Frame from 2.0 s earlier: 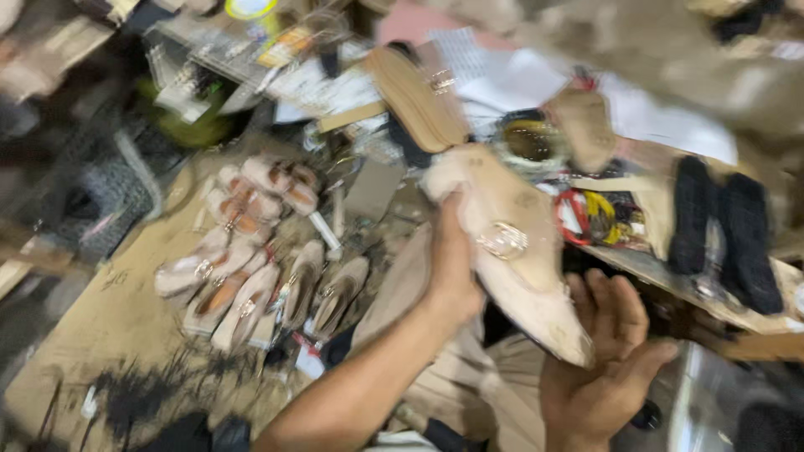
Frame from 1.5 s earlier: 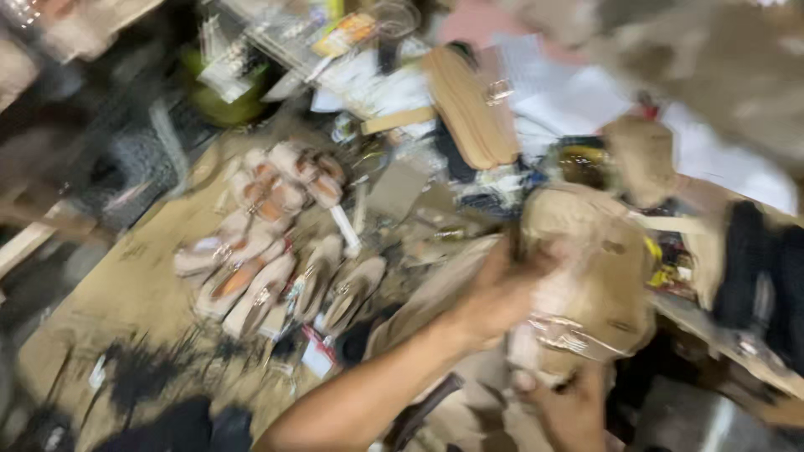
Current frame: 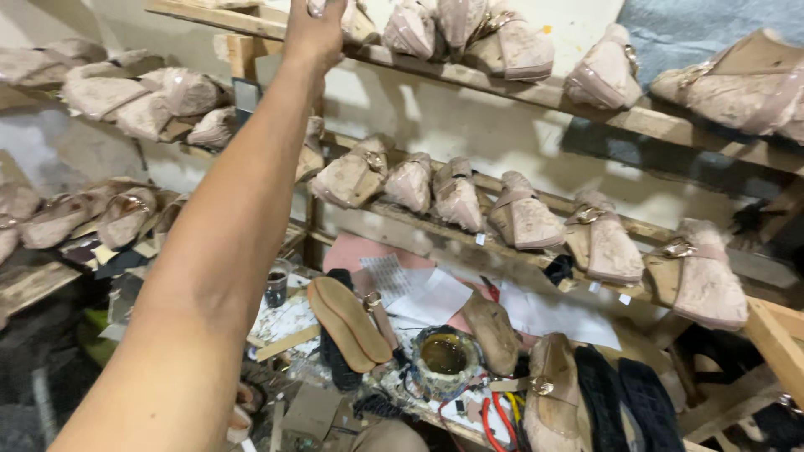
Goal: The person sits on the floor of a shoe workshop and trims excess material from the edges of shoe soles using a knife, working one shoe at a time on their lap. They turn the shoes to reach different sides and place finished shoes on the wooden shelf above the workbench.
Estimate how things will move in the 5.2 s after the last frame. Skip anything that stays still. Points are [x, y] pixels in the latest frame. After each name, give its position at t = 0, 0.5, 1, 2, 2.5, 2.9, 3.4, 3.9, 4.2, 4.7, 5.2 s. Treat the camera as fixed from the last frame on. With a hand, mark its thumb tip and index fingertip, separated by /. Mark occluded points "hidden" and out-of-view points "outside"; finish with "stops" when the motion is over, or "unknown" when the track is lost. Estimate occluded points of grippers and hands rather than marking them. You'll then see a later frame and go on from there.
beige buckled shoe on a last: [697, 274] [697, 274] [697, 274] [697, 274] [697, 274] [697, 274] [695, 264] [731, 271] [719, 341] outside outside
left hand: outside [217, 71]/[198, 62] unknown
right hand: [534, 436]/[570, 411] [521, 438]/[538, 419] outside outside outside outside [728, 279]/[748, 265] [802, 326]/[800, 306] outside outside outside

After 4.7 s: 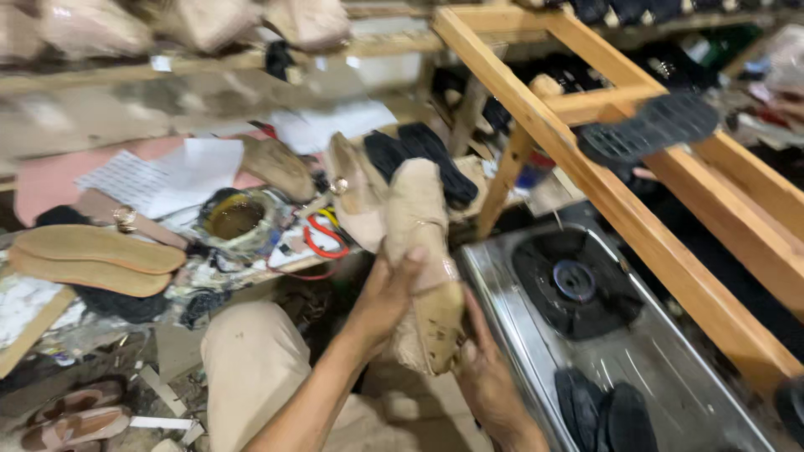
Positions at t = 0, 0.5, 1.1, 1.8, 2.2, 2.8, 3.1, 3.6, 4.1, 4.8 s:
beige buckled shoe on a last: [421, 264] [599, 292] [608, 265] [584, 337] [326, 286] [259, 295] [254, 298] [249, 296] [262, 289] [257, 302]
left hand: [415, 253]/[421, 234] [388, 312]/[400, 304] [368, 318]/[370, 311] [403, 323]/[405, 297] [319, 273]/[274, 216] [268, 287]/[215, 234] [260, 289]/[207, 233] [246, 280]/[190, 233] [231, 282]/[211, 240] [219, 281]/[222, 259]
right hand: [452, 335]/[450, 303] [600, 319]/[609, 300] [615, 280]/[632, 260] [626, 350]/[615, 334] [391, 281]/[367, 266] [289, 260]/[271, 233] [279, 247]/[270, 233] [279, 265]/[262, 242] [290, 255]/[285, 240] [299, 254]/[269, 245]

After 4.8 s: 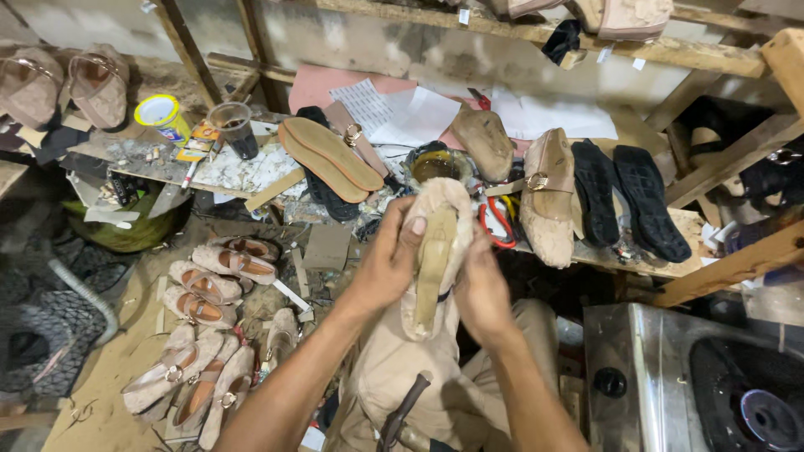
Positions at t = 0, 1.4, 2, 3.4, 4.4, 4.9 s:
beige buckled shoe on a last: [435, 256] [425, 231] [415, 257] [420, 259] [407, 245] [397, 240]
black rubber sole: outside outside outside [735, 439] outside [793, 441]
left hand: [419, 224]/[424, 205] [420, 232]/[400, 200] [409, 198]/[420, 172] [407, 200]/[421, 186] [377, 172]/[399, 170] [363, 149]/[403, 145]
right hand: [491, 233]/[462, 211] [430, 316]/[455, 260] [701, 284]/[758, 257] [720, 445]/[776, 434] outside [736, 421]/[728, 412]

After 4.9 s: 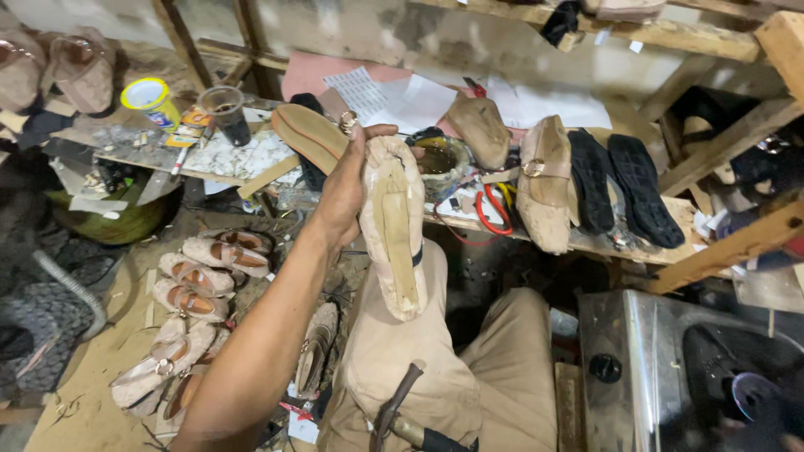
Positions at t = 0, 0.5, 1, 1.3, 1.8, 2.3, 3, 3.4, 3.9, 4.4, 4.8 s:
beige buckled shoe on a last: [394, 226] [404, 240] [399, 220] [399, 232] [396, 245] [382, 269] [386, 250] [409, 285] [389, 346] [409, 361] [408, 377]
black rubber sole: [781, 421] [464, 282] [411, 283] [413, 295] [411, 305] [400, 238] [383, 249] [421, 300] [397, 415] [410, 415] [417, 427]
left hand: [360, 132]/[401, 129] [405, 179]/[420, 170] [366, 200]/[421, 201] [365, 223]/[420, 219] [409, 261]/[421, 239] [389, 144]/[399, 144] [400, 210]/[384, 158] [369, 353]/[336, 292] [371, 314]/[397, 297] [392, 347]/[420, 331] [429, 382]/[424, 342]
right hand: [727, 402]/[718, 395] [472, 297]/[457, 289] [422, 288]/[402, 281] [422, 302]/[401, 294] [423, 311]/[405, 302] [413, 264]/[430, 213] [394, 285]/[436, 245] [454, 279]/[477, 208] [402, 391]/[396, 349] [438, 387]/[426, 364] [428, 393]/[439, 367]

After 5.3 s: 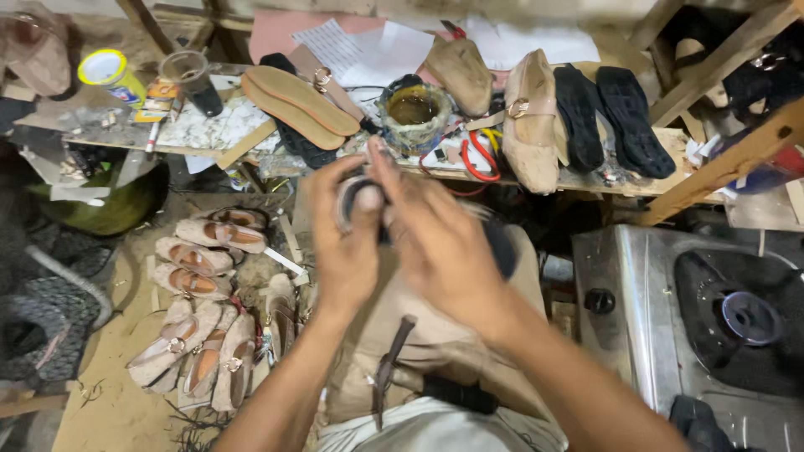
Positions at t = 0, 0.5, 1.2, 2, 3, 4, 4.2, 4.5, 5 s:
beige buckled shoe on a last: [408, 223] [474, 261] [468, 252] [468, 264] [491, 273] outside outside outside [631, 335]
black rubber sole: [421, 226] [475, 259] [469, 247] [478, 260] hidden hidden hidden hidden [600, 327]
left hand: [375, 205]/[368, 180] [447, 248]/[439, 230] [439, 231]/[431, 218] [470, 294]/[473, 241] [488, 208]/[501, 178] [414, 241]/[426, 239] [415, 240]/[427, 240] [451, 242]/[460, 243] [502, 262]/[523, 235]
right hand: [405, 229]/[398, 170] [469, 289]/[481, 239] [470, 226]/[476, 192] [676, 214]/[657, 168] [475, 334]/[540, 287] outside outside outside [618, 369]/[598, 370]

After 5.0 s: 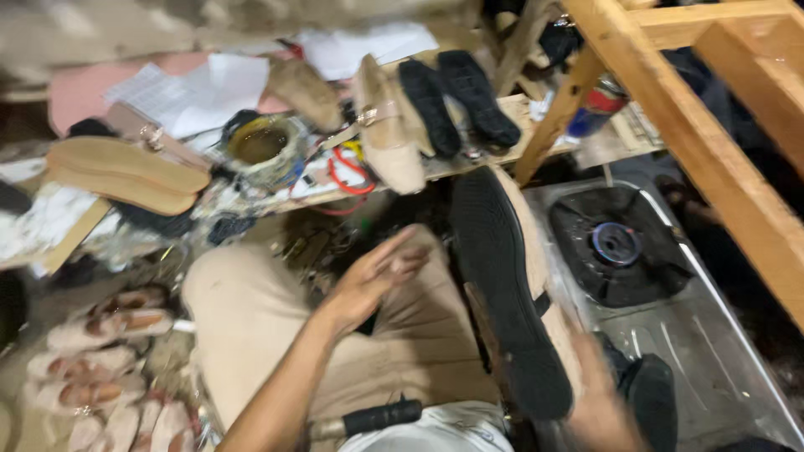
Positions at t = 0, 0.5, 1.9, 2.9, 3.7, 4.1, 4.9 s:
beige buckled shoe on a last: [528, 289] [287, 402] [334, 393] [306, 281] [269, 345] [240, 348] [269, 324]
black rubber sole: [502, 291] [316, 372] [366, 388] [325, 261] [283, 340] [244, 334] [302, 310]
cobbler's hammer with black grip: [356, 421] hidden [396, 348] [413, 304] [425, 373] [331, 451] [393, 411]
left hand: [390, 268]/[407, 232] [217, 346]/[234, 296] [299, 298]/[323, 293] [290, 190]/[317, 247] [252, 288]/[283, 304] [202, 363]/[197, 361] [269, 336]/[310, 321]
right hand: [524, 325]/[513, 329] [349, 400]/[321, 383] [368, 304]/[362, 312] [385, 289]/[374, 283] [331, 331]/[327, 321] [287, 398]/[285, 343] [373, 354]/[369, 358]

